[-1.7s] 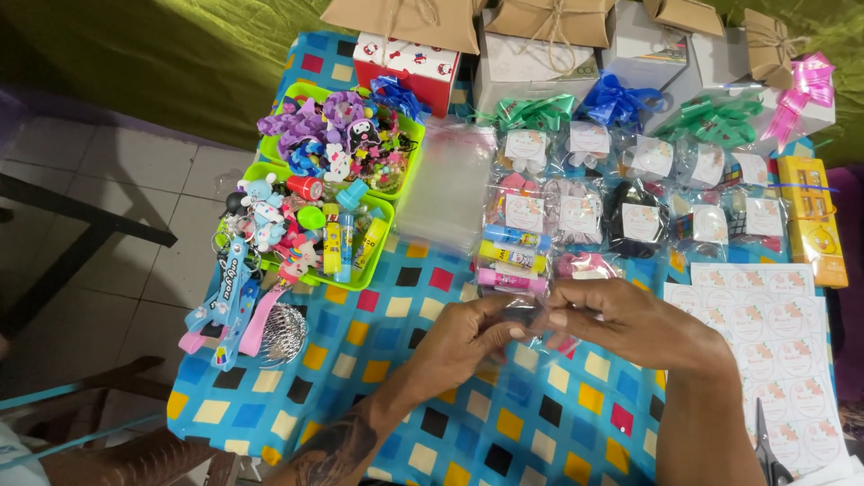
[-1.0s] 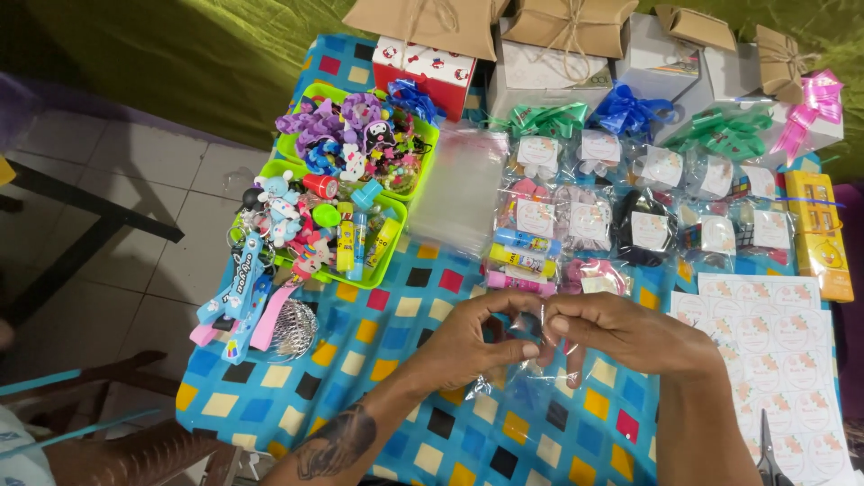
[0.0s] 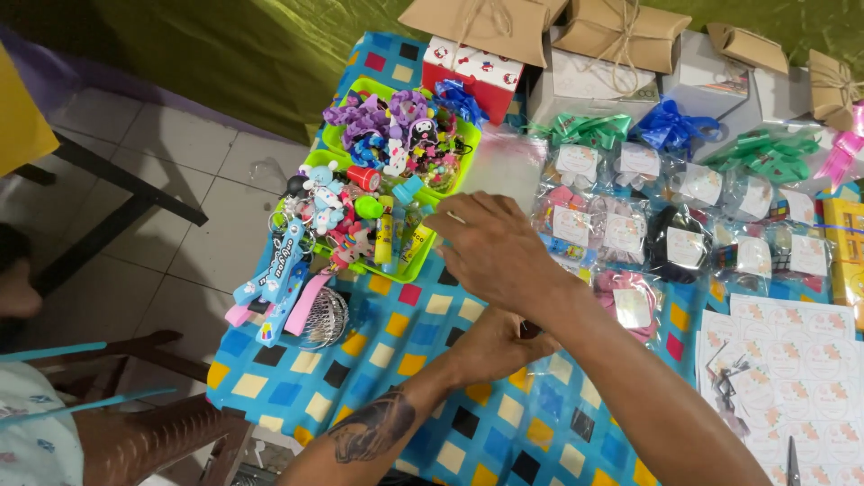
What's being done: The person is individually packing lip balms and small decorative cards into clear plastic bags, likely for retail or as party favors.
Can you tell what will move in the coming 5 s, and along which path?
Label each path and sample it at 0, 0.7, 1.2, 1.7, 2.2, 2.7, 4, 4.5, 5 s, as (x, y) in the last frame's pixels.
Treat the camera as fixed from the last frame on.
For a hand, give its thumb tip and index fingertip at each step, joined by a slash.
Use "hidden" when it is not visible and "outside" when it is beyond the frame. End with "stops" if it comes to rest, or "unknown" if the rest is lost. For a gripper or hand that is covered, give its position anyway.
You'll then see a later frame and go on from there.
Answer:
clear plastic bag: (560, 398) (550, 395) (546, 383) (546, 379) (554, 364) (547, 367) (566, 348) (566, 336) (572, 335)
yellow lip balm tube: (417, 240) (428, 226) (611, 259) (585, 316) (582, 328) (567, 347) (567, 342) (557, 344) (560, 345)
left hand: (553, 340)/(558, 338) (564, 341)/(570, 343) (565, 335)/(575, 342) (556, 320)/(562, 318) (553, 304)/(548, 309) (552, 301)/(546, 303) (571, 346)/(570, 326) (565, 325)/(571, 316) (560, 328)/(553, 317)
right hand: (441, 249)/(432, 226) (436, 232)/(426, 221) (631, 248)/(615, 224) (584, 294)/(563, 277) (573, 303)/(562, 296) (563, 336)/(559, 310) (581, 322)/(563, 320) (601, 314)/(591, 311) (610, 313)/(599, 306)

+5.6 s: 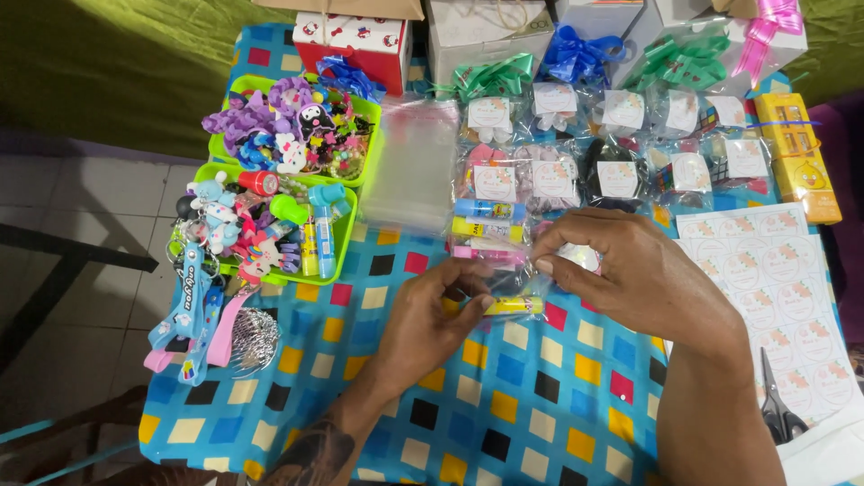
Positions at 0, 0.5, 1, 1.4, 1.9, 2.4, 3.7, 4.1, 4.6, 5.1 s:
clear plastic bag: (508, 286) (511, 284) (508, 279) (512, 277) (525, 273) (533, 288) (533, 307) (539, 309) (539, 310) (538, 300)
yellow lip balm tube: (502, 306) (498, 302) (497, 306) (504, 301) (503, 301) (515, 311) (522, 324) stops
small white floral card: hidden hidden hidden hidden hidden hidden (734, 294) (689, 226) (607, 249) (579, 245)
left hand: (491, 298)/(492, 270) (482, 293)/(481, 249) (479, 284)/(480, 244) (484, 289)/(486, 257) (495, 293)/(495, 253) (513, 320)/(513, 258) (514, 323)/(525, 297) (519, 329)/(533, 299) (518, 326)/(530, 293) (517, 324)/(529, 285)
right hand: (542, 262)/(532, 257) (546, 267)/(536, 272) (554, 259)/(548, 257) (557, 253)/(550, 253) (581, 256)/(569, 270) (573, 269)/(558, 276) (750, 285)/(743, 289) (695, 243)/(713, 211) (631, 240)/(606, 252) (598, 234)/(574, 234)

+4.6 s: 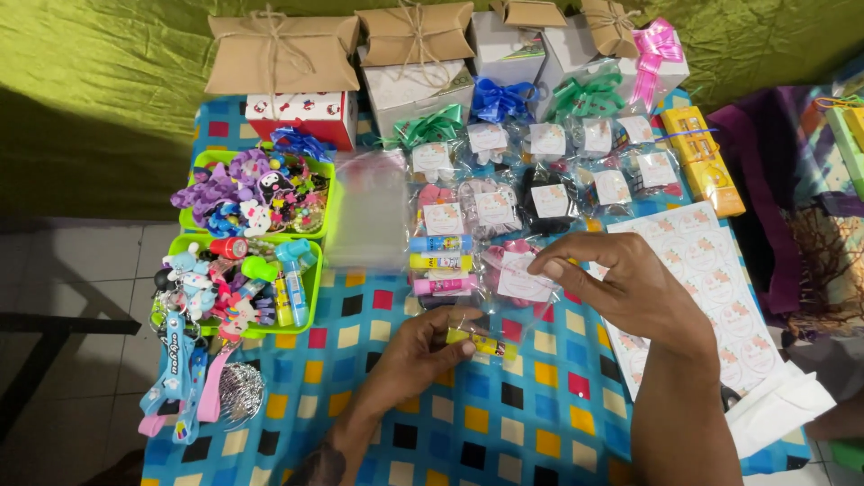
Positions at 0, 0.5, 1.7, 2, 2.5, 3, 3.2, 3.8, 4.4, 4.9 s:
clear plastic bag: (493, 328) (490, 320) (489, 315) (502, 309) (468, 304) (431, 278) (415, 284) (423, 279) (422, 283) (415, 286)
yellow lip balm tube: (481, 344) (477, 342) (475, 334) (475, 337) (463, 321) (427, 292) (413, 297) stops
small white floral card: (525, 277) (503, 275) (478, 303) (611, 247) (622, 307) stops
left hand: (475, 346)/(485, 313) (473, 344)/(481, 307) (470, 335)/(474, 321) (470, 338)/(478, 320) (452, 319)/(459, 299) (416, 291)/(417, 272) (416, 292)/(418, 272) (414, 289)/(421, 272) stops
right hand: (547, 265)/(533, 275) (521, 263)/(505, 263) (504, 308)/(488, 301) (628, 244)/(627, 230) (634, 263)/(639, 259) (343, 208)/(328, 207) (318, 179)/(300, 177) (275, 177)/(287, 184) (322, 175)/(315, 171) (320, 187)/(318, 178)

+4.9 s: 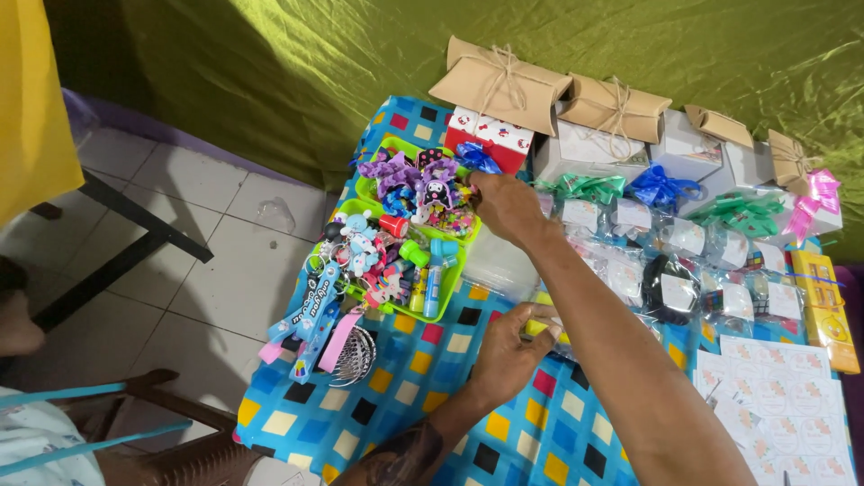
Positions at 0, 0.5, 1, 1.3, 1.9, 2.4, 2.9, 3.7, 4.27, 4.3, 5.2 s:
clear plastic bag: (551, 321) (568, 322) (582, 326) (589, 331) (602, 336) (607, 339) (612, 338) (613, 336) (597, 350) (597, 351) (584, 355)
yellow lip balm tube: (548, 331) (560, 334) (573, 342) (579, 349) (584, 353) (589, 357) (589, 357) (591, 358) (582, 368) (581, 369) (575, 377)
colorful beaded bracelet: (466, 190) (493, 185) (701, 223) (679, 246) (736, 281) (692, 304) (730, 305) (636, 332) (603, 345) (603, 346) (588, 345)
left hand: (559, 327)/(562, 315) (561, 329)/(564, 312) (569, 341)/(578, 314) (575, 350)/(582, 319) (580, 352)/(587, 311) (584, 358)/(594, 315) (585, 357)/(594, 314) (585, 359)/(593, 317) (586, 372)/(592, 326) (586, 372)/(593, 328) (580, 369)/(580, 341)
right hand: (472, 201)/(473, 193) (491, 189)/(500, 200) (699, 238)/(701, 214) (680, 258)/(690, 232) (759, 291)/(769, 262) (706, 317)/(695, 285) (743, 316)/(744, 287) (660, 333)/(632, 285) (627, 326)/(611, 329) (623, 323)/(609, 329) (788, 375)/(785, 362)

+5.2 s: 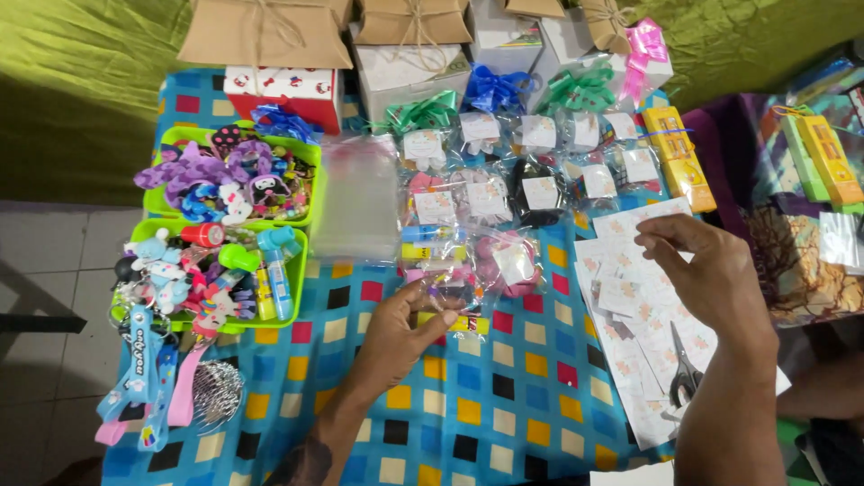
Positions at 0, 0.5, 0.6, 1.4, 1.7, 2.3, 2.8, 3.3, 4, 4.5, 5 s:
clear plastic bag: (456, 297) (457, 296) (456, 300) (459, 306) (460, 307) (458, 308) (463, 309) (470, 310) (478, 307) stops
small white floral card: (620, 296) (620, 296) (620, 294) (563, 233) (508, 265) (510, 282) (492, 286) (485, 289) (478, 318) stops
left hand: (454, 314)/(452, 283) (456, 312)/(457, 295) (456, 314)/(453, 285) (457, 319)/(458, 279) (457, 319)/(458, 276) (458, 319)/(461, 279) (454, 317)/(454, 275) (460, 332)/(458, 277) stops
right hand: (643, 244)/(640, 231) (634, 292)/(634, 279) (617, 305)/(626, 273) (580, 221)/(579, 212) (514, 241)/(504, 245) (507, 277)/(491, 268) (495, 273)/(479, 263) (490, 277)/(489, 273) (490, 299)/(486, 292) (493, 311)/(485, 294) (495, 317)/(487, 311)

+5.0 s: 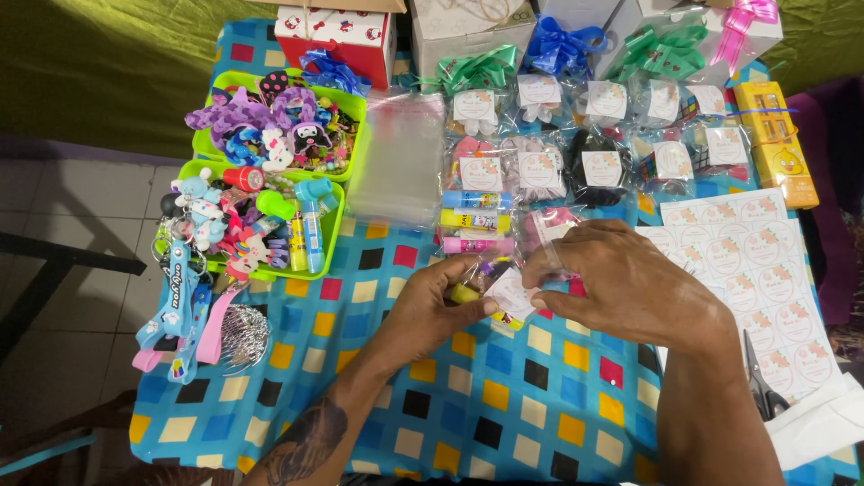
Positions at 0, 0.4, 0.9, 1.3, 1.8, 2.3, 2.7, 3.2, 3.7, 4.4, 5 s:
clear plastic bag: (516, 283) (518, 285) (513, 286) (496, 262) (499, 287) (494, 279) (493, 277) (497, 271) (494, 276) (503, 298) (495, 291)
yellow lip balm tube: (487, 308) (494, 314) (494, 317) (480, 293) (493, 310) (492, 299) (492, 295) (496, 292) (492, 293) (506, 323) (495, 314)
small white floral card: (513, 293) (515, 291) (505, 291) (484, 271) (497, 299) (489, 291) (486, 290) (489, 284) (486, 286) (498, 303) (483, 288)
colorful beaded bracelet: (493, 274) (495, 277) (497, 279) (499, 281) (501, 284) (497, 278) (495, 278) (500, 273) (500, 277) (524, 298) (513, 282)
left hand: (498, 304)/(502, 254) (501, 309)/(502, 294) (503, 305)/(508, 295) (478, 280)/(473, 287) (485, 284)/(493, 276) (469, 272)/(471, 265) (456, 267)/(448, 258) (463, 269)/(466, 257) (457, 268)/(463, 258) (474, 269)/(485, 269) (500, 290)/(490, 265)
right hand: (537, 299)/(528, 292) (545, 292)/(526, 287) (527, 297)/(511, 288) (554, 241)/(552, 200) (534, 282)/(522, 281) (538, 279)/(567, 276) (545, 274)/(551, 271) (540, 278)/(539, 260) (542, 275)/(539, 267) (553, 278)/(554, 271) (509, 305)/(514, 290)

